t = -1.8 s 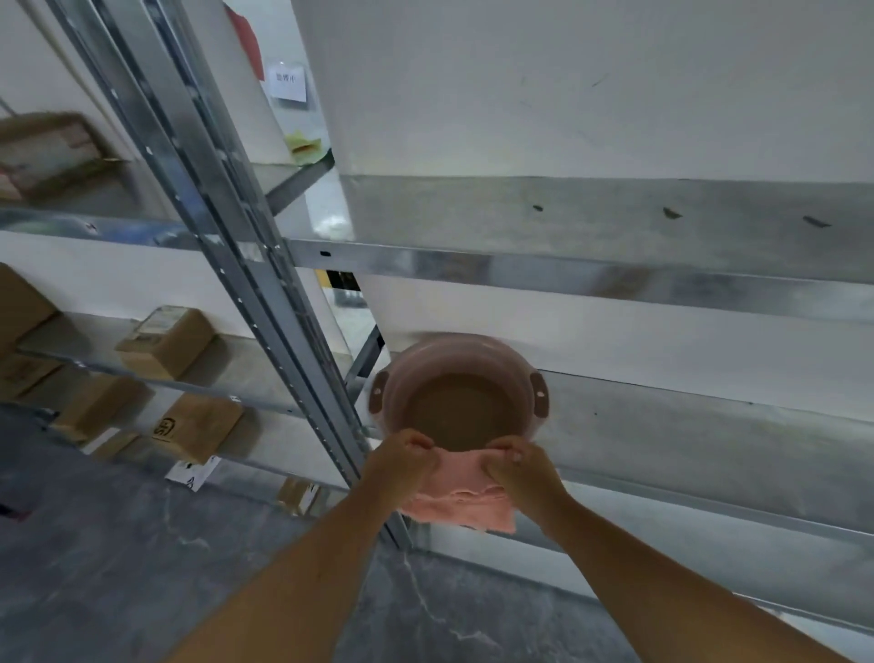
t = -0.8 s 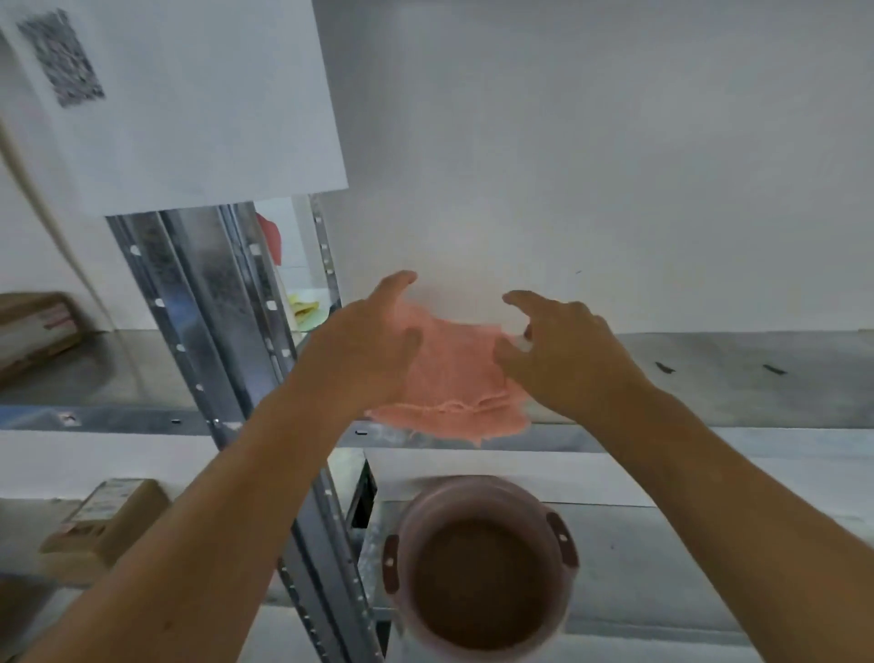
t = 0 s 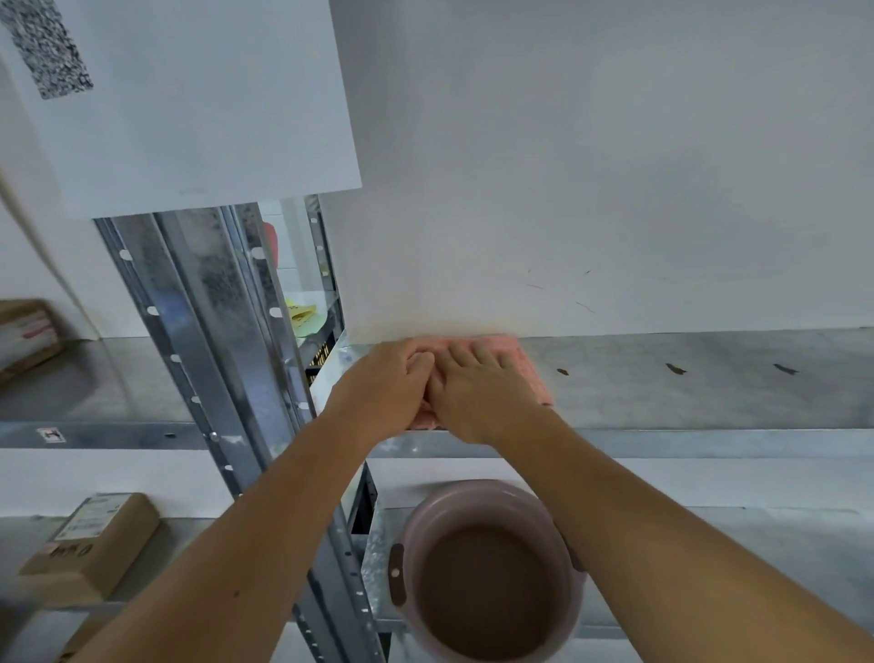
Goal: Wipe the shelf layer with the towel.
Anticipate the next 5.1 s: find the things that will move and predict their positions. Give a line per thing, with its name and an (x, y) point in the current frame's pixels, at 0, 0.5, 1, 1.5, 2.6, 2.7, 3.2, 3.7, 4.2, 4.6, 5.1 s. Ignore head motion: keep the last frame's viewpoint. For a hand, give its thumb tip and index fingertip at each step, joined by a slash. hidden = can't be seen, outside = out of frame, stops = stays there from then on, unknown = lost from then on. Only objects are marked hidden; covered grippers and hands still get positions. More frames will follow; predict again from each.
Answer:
pink towel: (471, 376) (546, 383) (585, 404) (591, 411) (696, 388) (689, 376) (719, 388) (758, 399) (782, 384) (799, 386) (814, 374)
left hand: (425, 353)/(445, 350) (495, 364)/(492, 351) (512, 375)/(506, 356) (514, 378)/(503, 354) (650, 369)/(632, 345) (662, 369)/(639, 343) (669, 369)/(646, 343) (694, 371)/(668, 342) (744, 372)/(711, 343) (765, 379)/(725, 348) (834, 376)/(780, 345)
right hand: (430, 379)/(434, 346) (509, 382)/(509, 351) (546, 399)/(547, 371) (558, 410)/(555, 375) (675, 376)/(658, 354) (667, 363)/(654, 337) (691, 379)/(670, 349) (732, 387)/(703, 356) (766, 376)/(733, 354) (775, 381)/(745, 352) (802, 384)/(775, 363)

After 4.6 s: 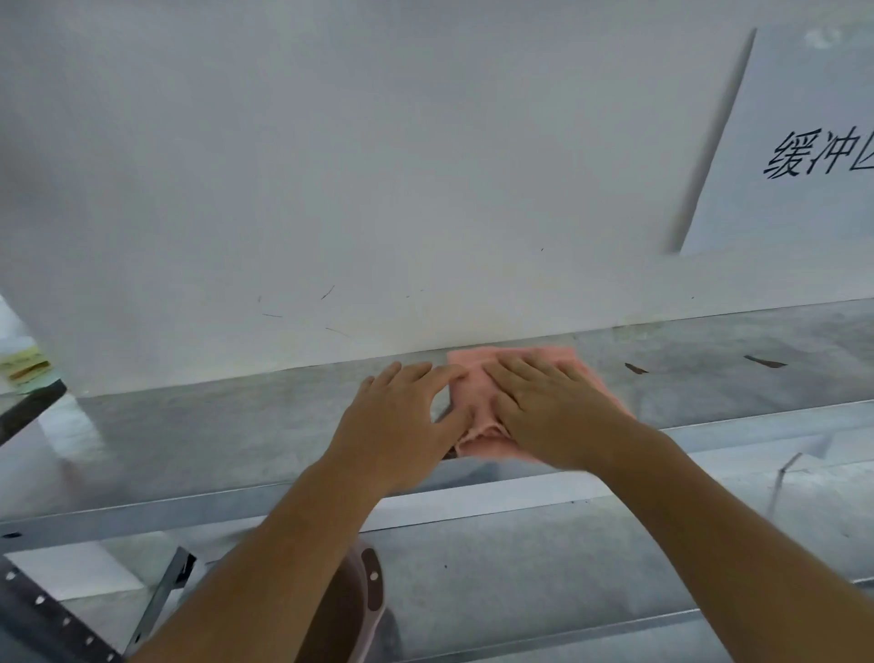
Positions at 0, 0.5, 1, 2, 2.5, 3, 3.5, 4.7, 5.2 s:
pink towel: (526, 399) (546, 383) (594, 391) (660, 380) (698, 366) (747, 370) (802, 383) (871, 364) outside
left hand: (472, 401)/(462, 367) (520, 395)/(512, 358) (554, 388)/(539, 348) (628, 374)/(608, 336) (684, 366)/(658, 325) (723, 366)/(685, 325) (785, 368)/(728, 327) (812, 354)/(775, 316) outside/(835, 302)
right hand: (496, 399)/(490, 366) (527, 397)/(524, 373) (587, 413)/(581, 388) (657, 398)/(636, 379) (694, 362)/(658, 346) (766, 387)/(730, 381) (810, 403)/(790, 401) (845, 368)/(775, 350) unknown

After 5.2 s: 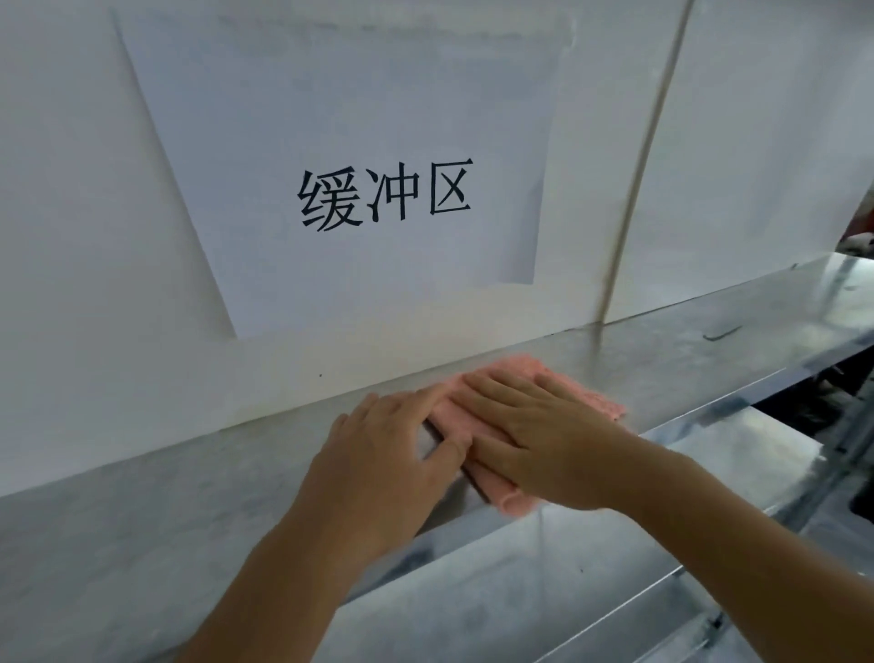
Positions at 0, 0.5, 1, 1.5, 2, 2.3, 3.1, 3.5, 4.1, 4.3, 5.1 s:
pink towel: (510, 431) (552, 405) (570, 406) (604, 412) (620, 382) (653, 377) (709, 369) (722, 355) (751, 346) (751, 336) (775, 333)
left hand: (466, 425)/(449, 372) (500, 395)/(485, 354) (508, 393)/(487, 359) (540, 400)/(510, 366) (582, 388)/(553, 355) (629, 383)/(595, 350) (675, 369)/(634, 331) (700, 363)/(655, 324) (739, 338)/(711, 309) (726, 325)/(701, 304) (761, 318)/(733, 292)

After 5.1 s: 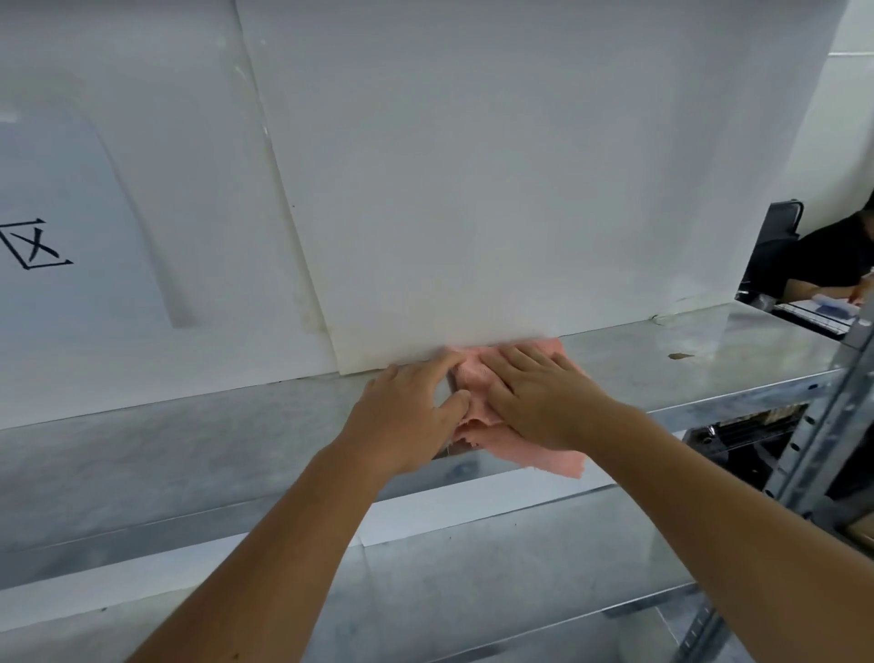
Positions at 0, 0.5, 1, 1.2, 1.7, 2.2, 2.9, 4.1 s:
pink towel: (519, 405) (564, 402) (612, 394) (625, 399) (668, 400) (684, 383) (743, 367) (754, 344)
left hand: (464, 389)/(465, 352) (525, 386)/(516, 344) (592, 383)/(574, 338) (613, 383)/(592, 338) (666, 376)/(638, 330) (653, 366)/(628, 326) (648, 353)/(635, 325) (673, 350)/(660, 318)
right hand: (474, 402)/(483, 362) (533, 380)/(517, 354) (608, 403)/(576, 369) (627, 401)/(598, 378) (672, 393)/(640, 371) (658, 368)/(644, 360) (702, 370)/(669, 342) (697, 346)/(683, 319)

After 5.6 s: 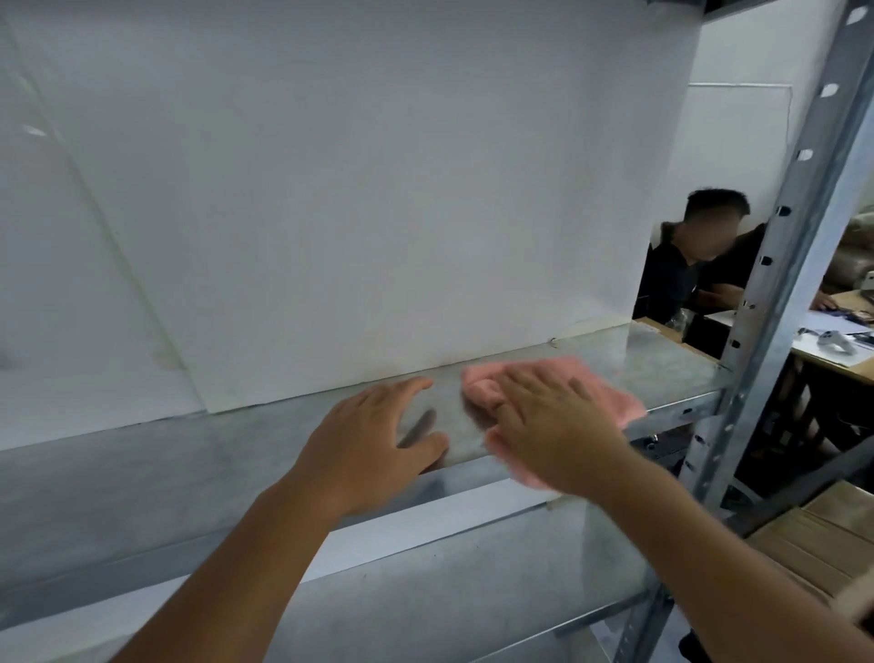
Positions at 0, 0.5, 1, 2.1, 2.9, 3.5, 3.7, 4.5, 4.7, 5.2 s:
pink towel: (546, 407) (509, 414) (460, 441) (301, 437) (146, 493) outside outside outside outside outside
left hand: (443, 431)/(429, 373) (395, 450)/(387, 389) (319, 465)/(319, 401) (142, 503)/(160, 429) outside outside outside outside outside outside
right hand: (488, 416)/(490, 379) (443, 425)/(451, 386) (386, 452)/(405, 403) (221, 459)/(261, 406) (62, 504)/(114, 451) outside outside outside outside outside

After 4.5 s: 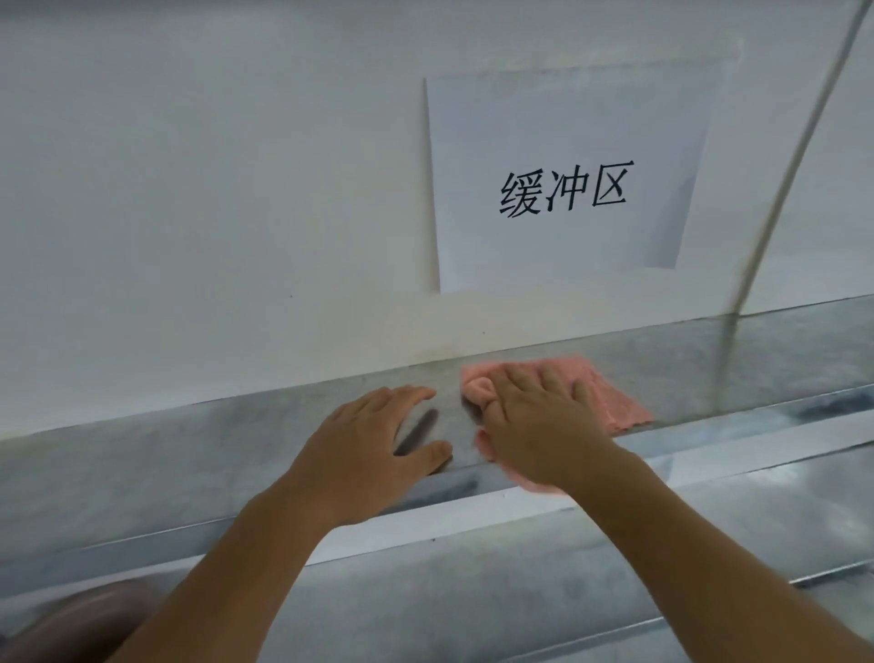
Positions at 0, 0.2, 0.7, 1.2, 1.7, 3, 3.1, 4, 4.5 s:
pink towel: (549, 407) (540, 412) (480, 448) (377, 469) (321, 442) outside outside outside (109, 483)
left hand: (450, 442)/(435, 390) (423, 443)/(406, 392) (349, 470)/(346, 410) (229, 497)/(255, 432) (142, 501)/(170, 440) outside outside outside outside
right hand: (480, 415)/(489, 370) (472, 426)/(482, 377) (409, 448)/(420, 402) (305, 465)/(330, 421) (245, 465)/(278, 417) outside outside outside (41, 498)/(97, 449)

